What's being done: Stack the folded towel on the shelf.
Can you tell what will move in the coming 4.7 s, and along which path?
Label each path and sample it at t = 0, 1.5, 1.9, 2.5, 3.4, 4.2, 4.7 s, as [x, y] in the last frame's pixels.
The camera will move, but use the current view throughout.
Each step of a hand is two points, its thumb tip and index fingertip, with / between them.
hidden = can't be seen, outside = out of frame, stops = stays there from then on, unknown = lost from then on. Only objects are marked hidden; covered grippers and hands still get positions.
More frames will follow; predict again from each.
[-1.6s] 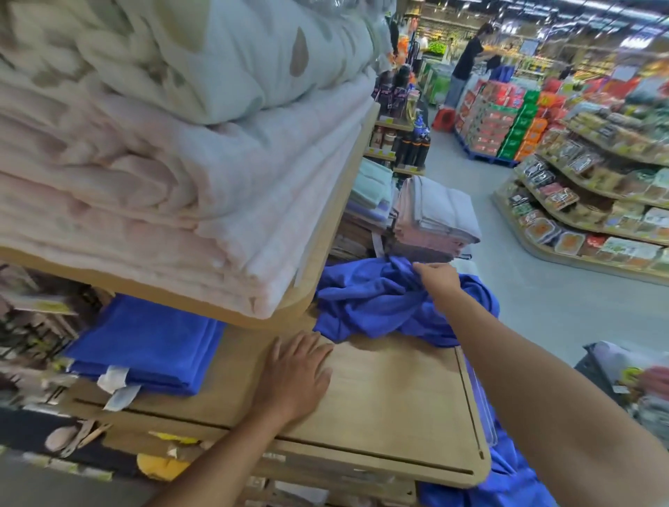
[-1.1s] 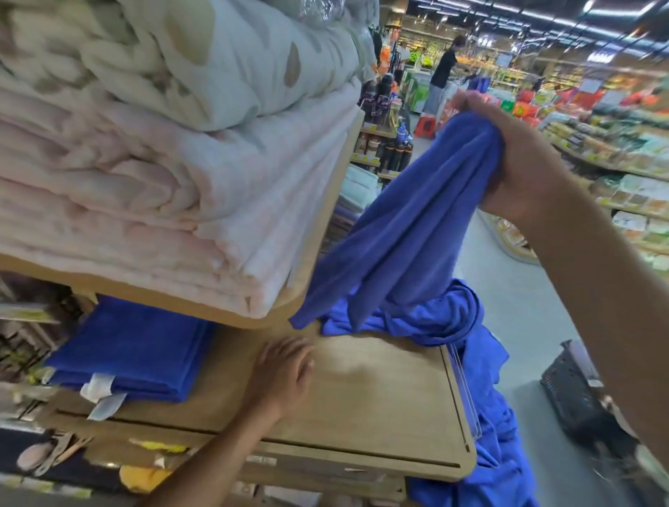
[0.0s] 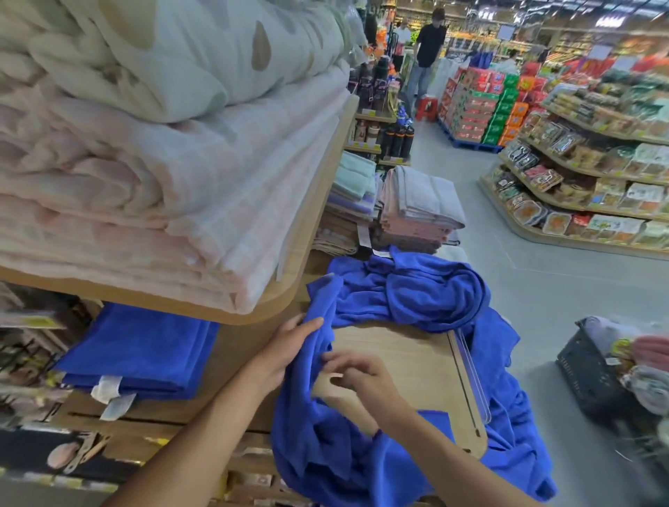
blue towel: [319, 434] [388, 345] [390, 358] [396, 358] [408, 350] [404, 350] [403, 363]
left hand: [326, 322]/[327, 326] [320, 426]/[310, 445] [337, 490]/[337, 478] [341, 382]/[357, 384] [352, 371]/[369, 369] [329, 343]/[326, 350] [301, 336]/[299, 339]
right hand: [343, 383]/[326, 377] [370, 385]/[367, 366] [373, 386]/[368, 369] [385, 362]/[378, 370] [387, 396]/[384, 395] [400, 382]/[417, 403] [398, 396]/[413, 414]

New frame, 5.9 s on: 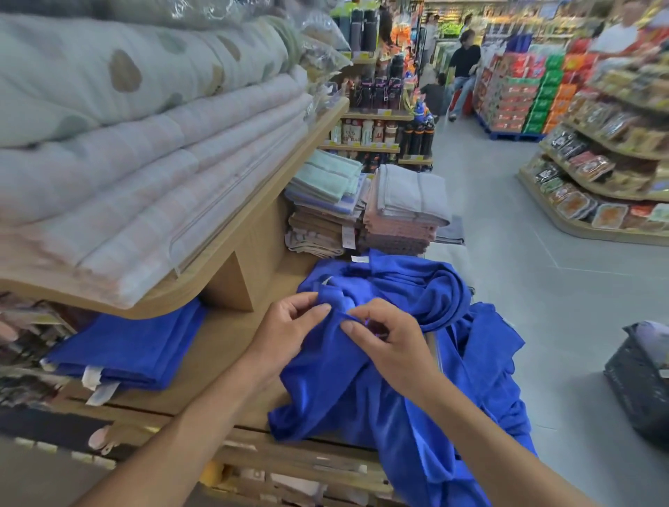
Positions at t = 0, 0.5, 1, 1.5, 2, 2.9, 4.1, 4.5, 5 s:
blue towel: [361, 387] [362, 351] [327, 280] [356, 266] [352, 262] [391, 235] [327, 389] [332, 353] [330, 366]
left hand: [326, 308]/[337, 305] [348, 242]/[365, 248] [367, 124]/[374, 137] [351, 97]/[363, 102] [332, 87]/[345, 91] [286, 77]/[303, 78] [216, 305]/[222, 302] [236, 247]/[237, 249] [228, 289]/[233, 285]
right hand: [342, 323]/[343, 328] [356, 251]/[375, 261] [375, 163]/[387, 180] [383, 213]/[417, 225] [415, 225]/[438, 228] [552, 201]/[538, 188] [427, 312]/[420, 311] [418, 255]/[418, 257] [423, 291]/[425, 290]

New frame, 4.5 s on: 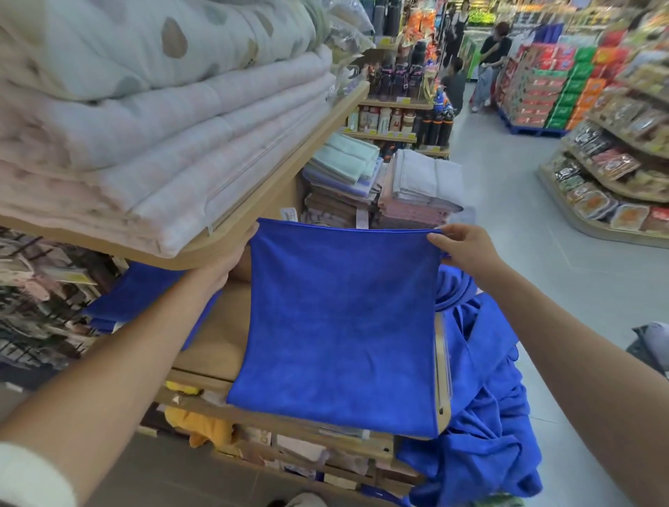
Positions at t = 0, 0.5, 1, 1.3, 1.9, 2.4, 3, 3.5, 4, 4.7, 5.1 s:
blue towel: [343, 324] [341, 335] [336, 361] [335, 366] [335, 373] [343, 355] [341, 357] [339, 359] [336, 357] [362, 345] [323, 351]
left hand: [257, 219]/[257, 222] [248, 258]/[253, 255] [227, 388]/[237, 379] [230, 400]/[238, 397] [305, 364]/[298, 332] [314, 333]/[311, 307] [313, 339]/[308, 311] [316, 344]/[306, 313] [317, 343]/[307, 312] [359, 338]/[346, 309] [277, 332]/[278, 313]
right hand: [431, 236]/[430, 238] [434, 270]/[436, 269] [437, 405]/[434, 397] [429, 420]/[436, 420] [355, 373]/[370, 343] [323, 329]/[323, 304] [381, 350]/[402, 324] [387, 348]/[422, 315] [393, 333]/[399, 335] [386, 294]/[390, 289] [312, 297]/[327, 284]

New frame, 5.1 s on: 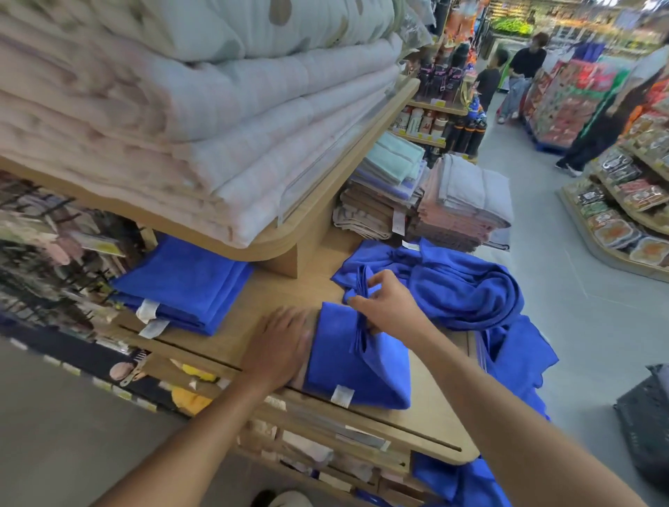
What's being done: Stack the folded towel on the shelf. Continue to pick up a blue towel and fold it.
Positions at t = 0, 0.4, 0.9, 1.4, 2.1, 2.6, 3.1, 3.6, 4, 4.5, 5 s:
blue towel: [358, 358] [356, 358] [355, 355] [353, 356] [357, 353] [331, 324] [219, 284] [194, 267] [187, 272] [173, 285] [173, 285]
left hand: [307, 331]/[307, 310] [298, 331]/[303, 316] [351, 330]/[348, 301] [346, 332]/[346, 306] [342, 333]/[315, 293] [305, 312]/[307, 306] [174, 263]/[180, 246] [144, 258]/[144, 233] [166, 268]/[174, 239] [325, 341]/[332, 327] [359, 345]/[358, 331]
right hand: [351, 300]/[367, 288] [316, 322]/[327, 313] [359, 344]/[373, 312] [359, 349]/[372, 320] [370, 342]/[376, 338] [343, 309]/[346, 295] [235, 269]/[244, 258] [199, 261]/[213, 253] [222, 258]/[221, 251] [372, 343]/[379, 334] [452, 267]/[455, 243]

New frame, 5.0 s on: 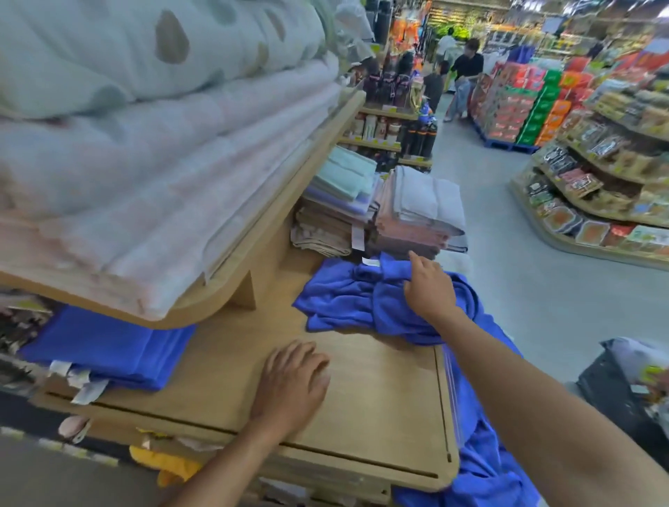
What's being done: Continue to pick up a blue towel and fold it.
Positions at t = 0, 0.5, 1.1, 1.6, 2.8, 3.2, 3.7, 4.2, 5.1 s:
blue towel: [418, 303] [384, 297] [360, 410] [339, 401] [350, 350] [347, 349] [367, 357] [379, 349] [385, 393]
blue towel: [337, 296] [337, 296] [337, 296] [398, 258] [305, 337] stops
left hand: [327, 375]/[325, 360] [309, 360]/[315, 357] [352, 377]/[347, 369] [313, 367]/[316, 365] [325, 321]/[335, 320] [305, 313]/[317, 306] [337, 404]/[349, 399] [376, 474]/[359, 451] [380, 295]/[389, 304]
right hand: [413, 281]/[414, 257] [370, 282]/[363, 285] [408, 331]/[406, 299] [444, 198]/[435, 198] [404, 375]/[398, 374] [370, 304]/[375, 318] [404, 286]/[402, 279] [313, 414]/[335, 393] [419, 440]/[398, 437]

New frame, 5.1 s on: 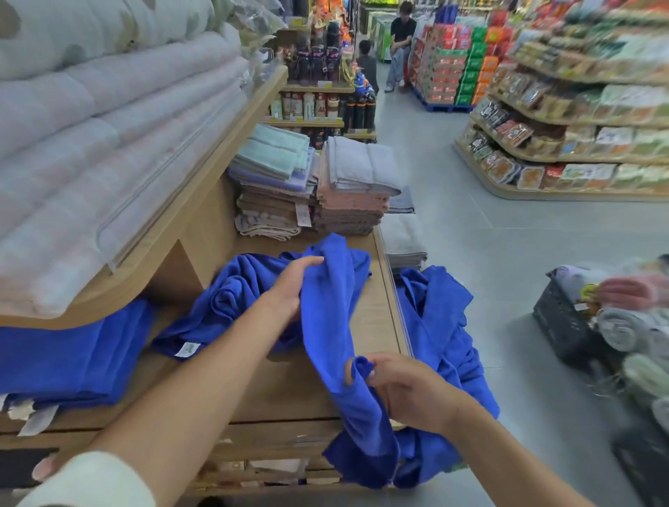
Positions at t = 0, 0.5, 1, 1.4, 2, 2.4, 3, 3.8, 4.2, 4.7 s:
blue towel: [340, 350] [336, 352] [307, 361] [305, 361] [289, 357] [304, 357] [307, 353] [315, 216] [321, 160] [359, 136]
left hand: [326, 263]/[336, 269] [265, 245]/[283, 250] [256, 338]/[247, 356] [252, 303]/[245, 309] [257, 277]/[264, 276] [268, 260]/[270, 275] [288, 252]/[298, 249] outside outside outside
right hand: [366, 381]/[347, 383] [363, 354]/[363, 358] [317, 343]/[300, 347] [317, 349]/[314, 354] [277, 322]/[262, 325] [283, 280]/[283, 280] [293, 248]/[294, 248] [331, 64]/[323, 78] [391, 113]/[398, 141] [507, 95]/[506, 76]

